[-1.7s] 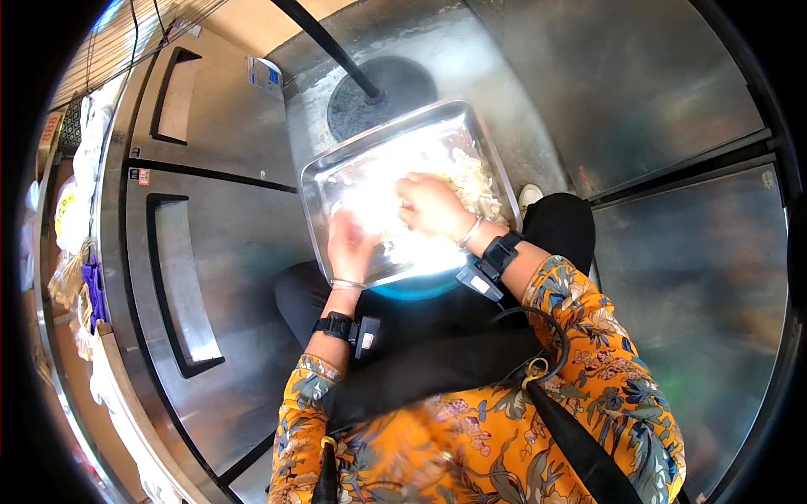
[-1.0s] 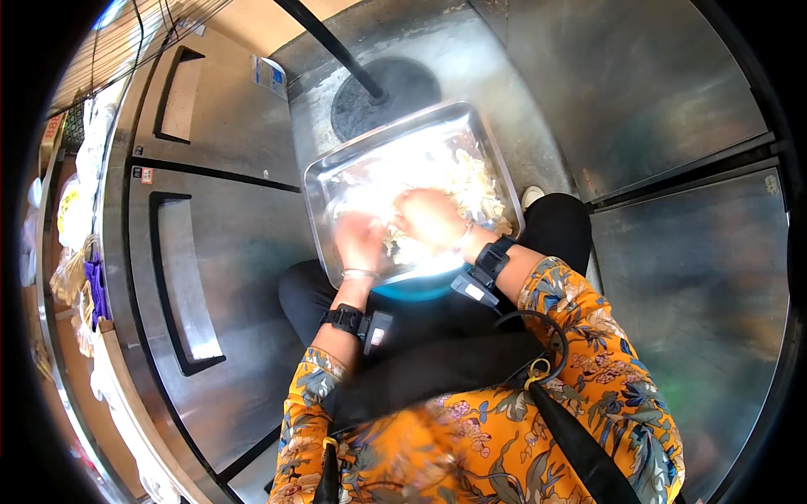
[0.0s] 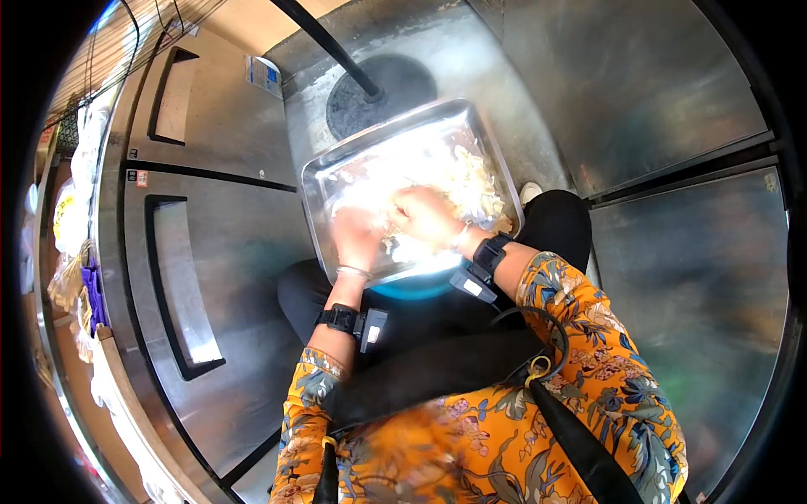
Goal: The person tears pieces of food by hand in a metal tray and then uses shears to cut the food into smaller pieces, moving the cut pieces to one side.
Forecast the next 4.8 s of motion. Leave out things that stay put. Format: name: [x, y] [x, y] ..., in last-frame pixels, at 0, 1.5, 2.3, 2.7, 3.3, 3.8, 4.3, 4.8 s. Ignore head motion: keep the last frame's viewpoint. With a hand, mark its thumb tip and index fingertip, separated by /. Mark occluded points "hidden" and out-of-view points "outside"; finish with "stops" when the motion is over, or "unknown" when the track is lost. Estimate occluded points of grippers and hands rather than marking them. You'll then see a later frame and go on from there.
left hand: [386, 222]/[380, 221] [389, 231]/[393, 211] [382, 205]/[386, 207] [387, 228]/[368, 184] [350, 216]/[345, 209] [362, 220]/[350, 210] [361, 210]/[353, 198] [377, 221]/[363, 192]
right hand: [389, 209]/[394, 208] [406, 211]/[405, 209] [404, 201]/[405, 199] [415, 187]/[416, 181] [401, 184]/[402, 186] [400, 186]/[398, 167] [407, 175]/[416, 174] [415, 182]/[417, 191]

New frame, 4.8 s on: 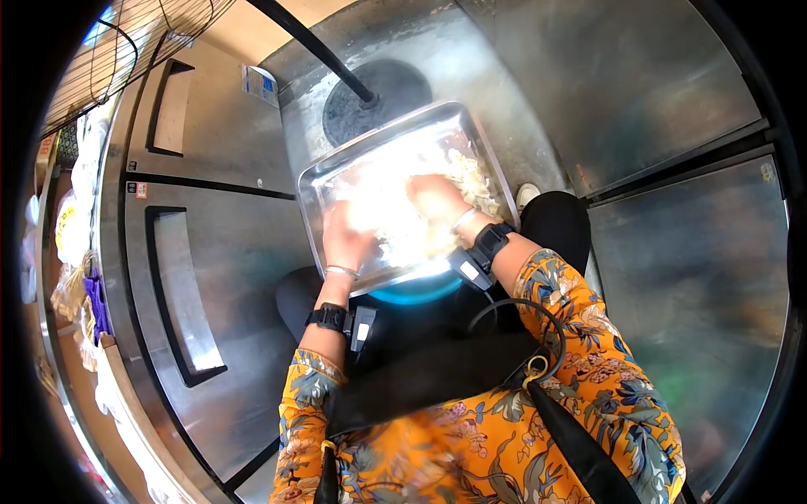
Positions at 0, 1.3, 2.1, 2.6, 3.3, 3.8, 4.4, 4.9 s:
bunch of pale food strips: [371, 204] [378, 188] [383, 184] [380, 183] [370, 196] [371, 203] [364, 201] [369, 229]
left hand: [373, 227]/[358, 199] [383, 196]/[378, 191] [387, 206]/[387, 203] [396, 218]/[387, 183] [397, 227]/[369, 195] [396, 228]/[372, 196] [383, 207]/[364, 195] [355, 217]/[385, 209]
right hand: [409, 187]/[412, 196] [411, 199]/[414, 187] [415, 195]/[413, 199] [403, 200]/[406, 184] [390, 209]/[396, 190] [387, 214]/[399, 197] [380, 194]/[385, 195] [374, 214]/[369, 206]

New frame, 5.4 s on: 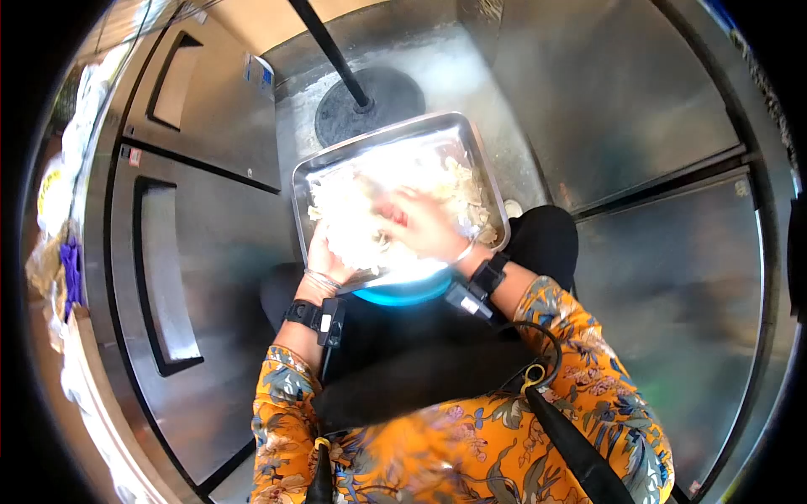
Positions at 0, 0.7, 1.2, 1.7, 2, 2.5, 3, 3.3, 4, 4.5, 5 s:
bunch of pale food strips: [351, 224] [327, 209] [279, 186] [287, 176] [295, 180] [340, 180] [342, 187] stops
left hand: [330, 210]/[363, 204] [304, 208]/[325, 195] [257, 188]/[271, 173] [265, 179]/[278, 161] [273, 179]/[288, 163] [329, 186]/[315, 181] [364, 230]/[368, 205] [373, 236]/[379, 199] [395, 246]/[404, 240] [373, 225]/[379, 224] [387, 247]/[383, 236]
right hand: [382, 223]/[379, 208] [390, 251]/[388, 250] [343, 203]/[342, 188] [382, 220]/[376, 211] [346, 197]/[339, 183] [399, 170]/[403, 151] [427, 173]/[433, 156] [408, 206]/[413, 188] [440, 212]/[449, 192] [409, 239]/[411, 227] [427, 231]/[427, 227]

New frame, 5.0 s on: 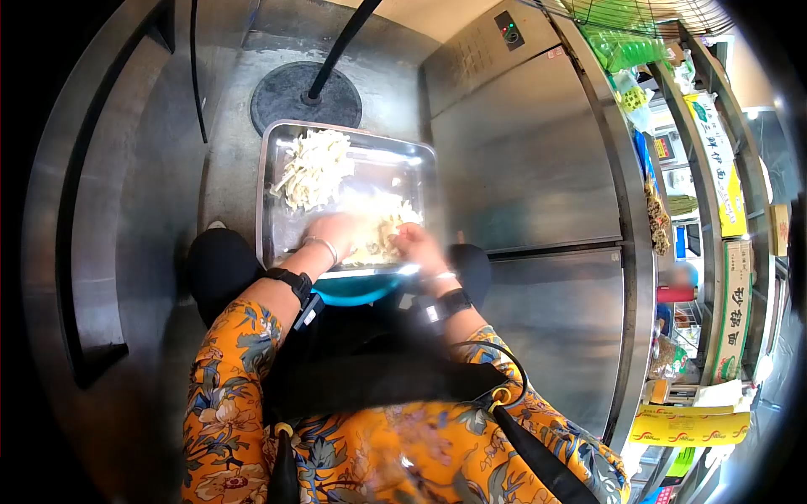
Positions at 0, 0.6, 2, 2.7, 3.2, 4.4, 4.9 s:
left hand: [350, 244]/[348, 232] [375, 234]/[375, 227] [346, 224]/[348, 214] [364, 238]/[365, 226] [352, 210]/[351, 200] [348, 215]/[348, 205] [347, 223]/[346, 216]
right hand: [391, 239]/[390, 235] [384, 237]/[382, 232] [389, 243]/[392, 238] [416, 225]/[419, 214] [404, 226]/[403, 217] [490, 228]/[489, 222] [660, 322]/[666, 325]

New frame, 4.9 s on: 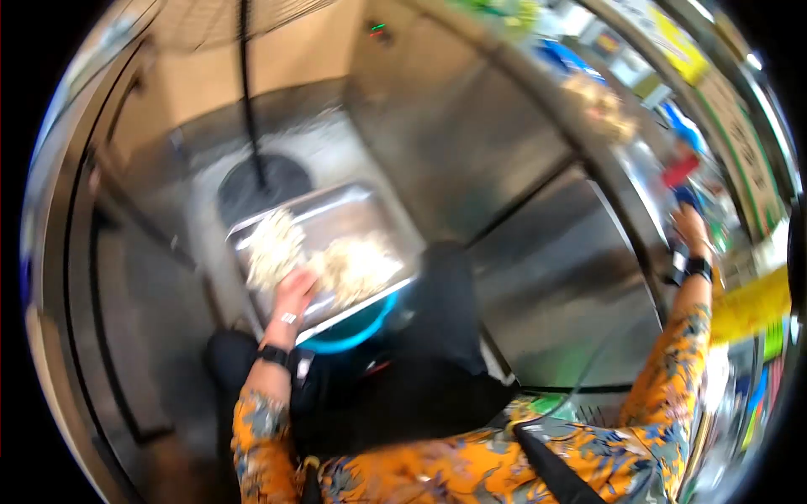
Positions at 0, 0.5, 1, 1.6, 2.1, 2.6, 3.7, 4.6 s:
metal shears: [683, 228] [680, 227] [516, 243] [351, 303] [350, 304] [354, 300] [349, 302] [628, 216]
left hand: [312, 278]/[310, 273] [310, 276]/[309, 268] [297, 272]/[297, 265] [302, 267]/[299, 263] [305, 266]/[302, 268] [316, 273]/[314, 268] [318, 269]/[317, 268] [339, 294]/[342, 288]
right hand: [673, 208]/[682, 208] [684, 228]/[683, 227] [494, 266]/[497, 243] [351, 316]/[354, 302] [346, 311]/[351, 298] [352, 310]/[357, 294] [340, 311]/[351, 300] [615, 219]/[617, 209]

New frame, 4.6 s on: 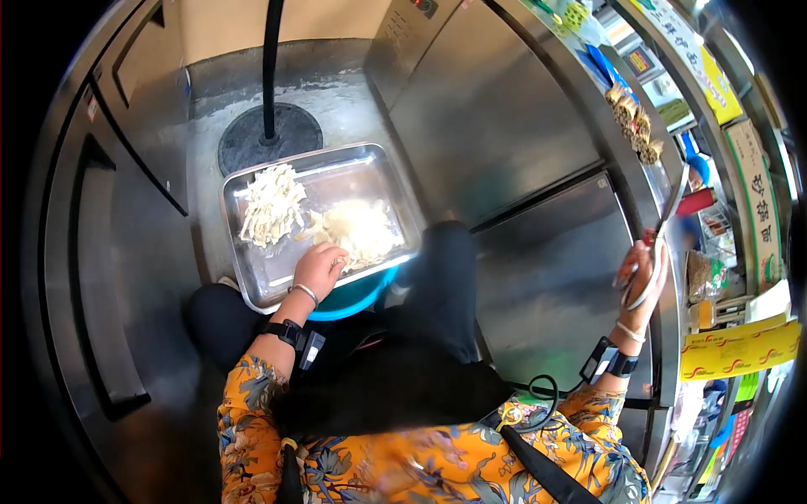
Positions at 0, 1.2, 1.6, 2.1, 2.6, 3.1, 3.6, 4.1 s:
metal shears: [657, 242] [461, 216] [403, 265] [391, 281] [404, 277] [435, 201] [432, 187] [423, 192]
left hand: [340, 264]/[344, 258] [358, 205]/[353, 197] [345, 214]/[332, 206] [346, 236]/[342, 230] [341, 244]/[337, 236] [360, 247]/[376, 221] [338, 220]/[339, 208] [360, 247]/[357, 229]
right hand: [642, 242]/[645, 231] [463, 234]/[449, 219] [400, 286]/[401, 269] [382, 290]/[384, 277] [390, 271]/[392, 265] [430, 196]/[424, 196] [427, 190]/[422, 188] [416, 196]/[411, 192]

